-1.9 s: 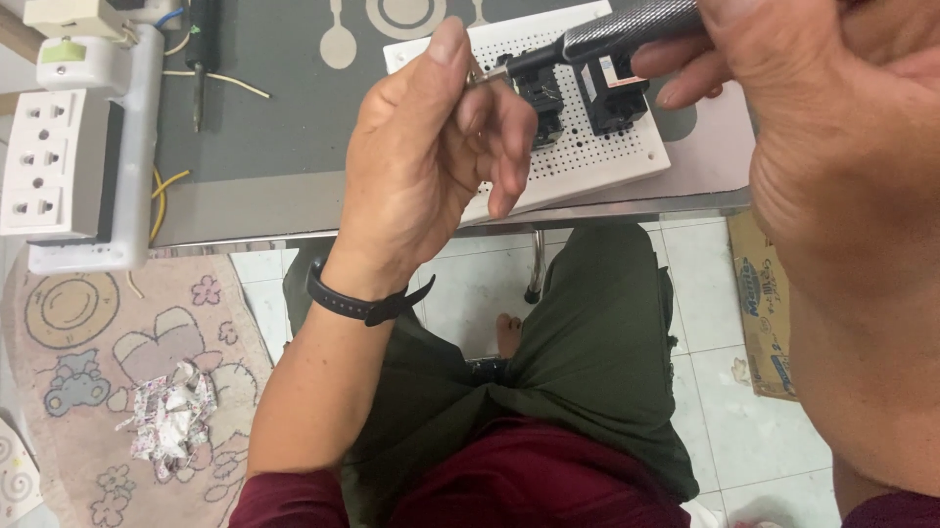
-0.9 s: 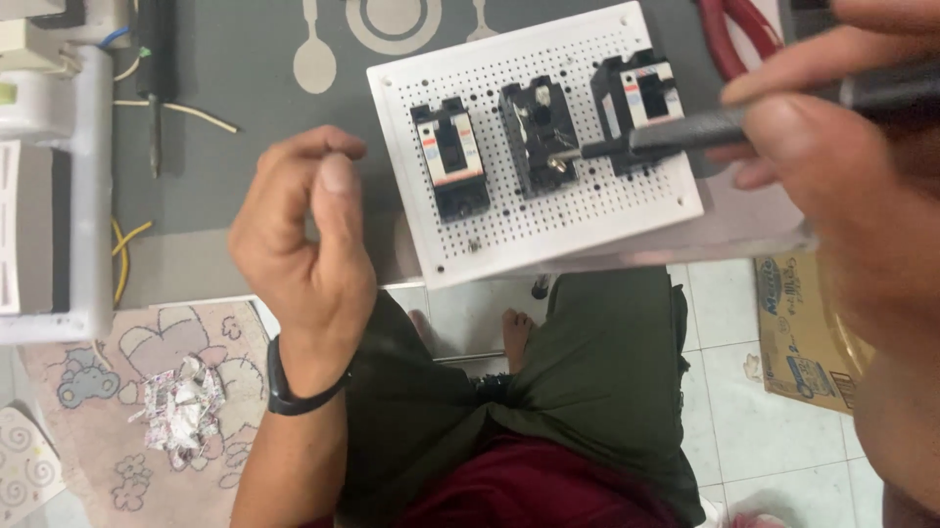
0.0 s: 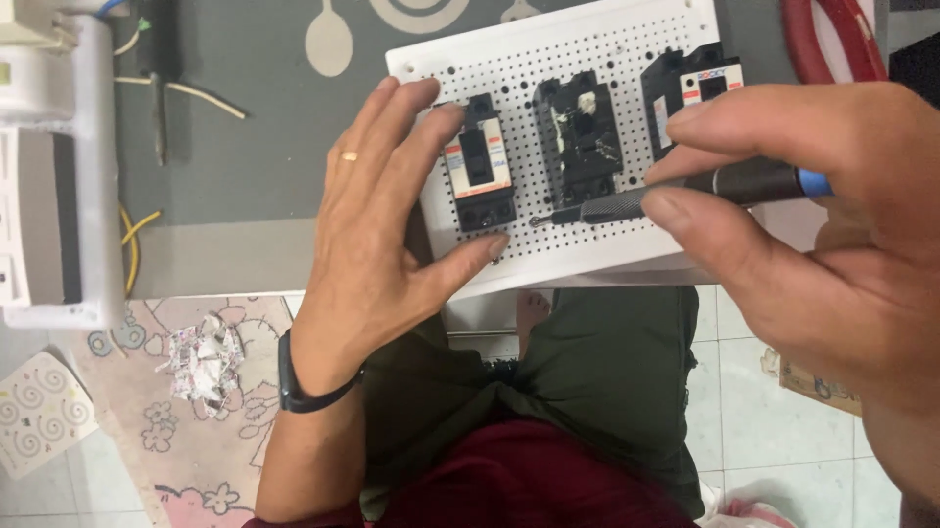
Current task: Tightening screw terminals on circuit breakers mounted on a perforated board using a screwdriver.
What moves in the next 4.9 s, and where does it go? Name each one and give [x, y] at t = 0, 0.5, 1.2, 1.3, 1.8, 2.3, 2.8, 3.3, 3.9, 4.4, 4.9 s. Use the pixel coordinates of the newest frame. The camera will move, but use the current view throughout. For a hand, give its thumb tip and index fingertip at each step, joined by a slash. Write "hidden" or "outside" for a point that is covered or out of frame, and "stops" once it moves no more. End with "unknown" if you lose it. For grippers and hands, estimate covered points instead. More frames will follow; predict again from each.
black screwdriver with blue cap: [690, 192] [691, 199] [700, 214] [697, 217] [689, 223] [662, 225] [656, 225] [640, 227] [784, 301] [820, 273] outside
small metal screw: [539, 221] [549, 215] [557, 217] [556, 219] [558, 221] [538, 223] [536, 224] [537, 226] [534, 231] hidden hidden
left hand: [505, 236]/[455, 114] [505, 236]/[450, 117] [502, 236]/[450, 121] [503, 238]/[451, 120] [503, 236]/[452, 119] [502, 235]/[450, 117] [500, 237]/[452, 121] [502, 238]/[452, 122] [489, 242]/[430, 101] [538, 247]/[495, 93] [541, 248]/[523, 183]
right hand: [668, 194]/[707, 122] [665, 196]/[710, 131] [673, 224]/[694, 155] [672, 222]/[676, 168] [649, 215]/[648, 168] [630, 222]/[624, 172] [629, 228]/[625, 177] [610, 228]/[600, 173] [820, 279]/[885, 242] [884, 229]/outside outside

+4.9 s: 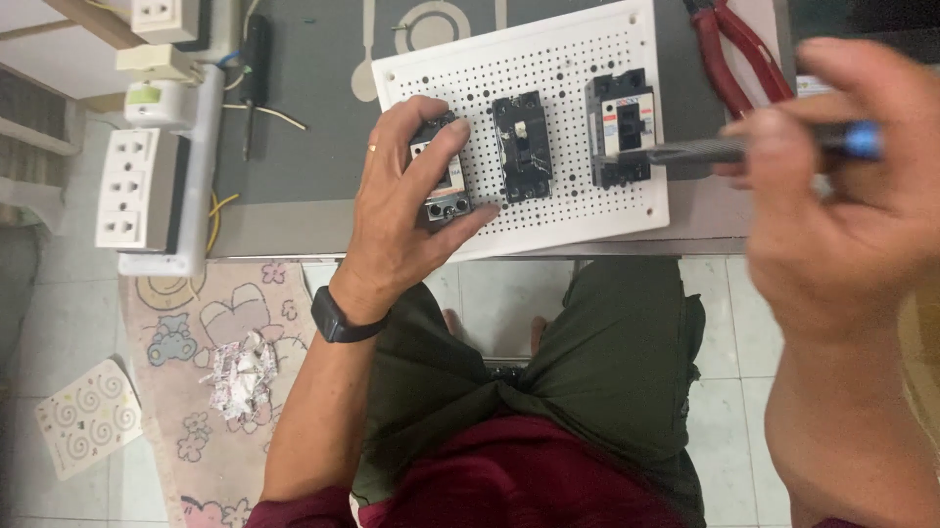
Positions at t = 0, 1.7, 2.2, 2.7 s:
black screwdriver with blue cap: [749, 150] hidden hidden [620, 99]
white perforated board with circuit breakers: [521, 135] [504, 161] [506, 178] [511, 170]
left hand: [499, 198]/[465, 125] [495, 188]/[425, 95] [479, 199]/[426, 94] [478, 195]/[433, 102]

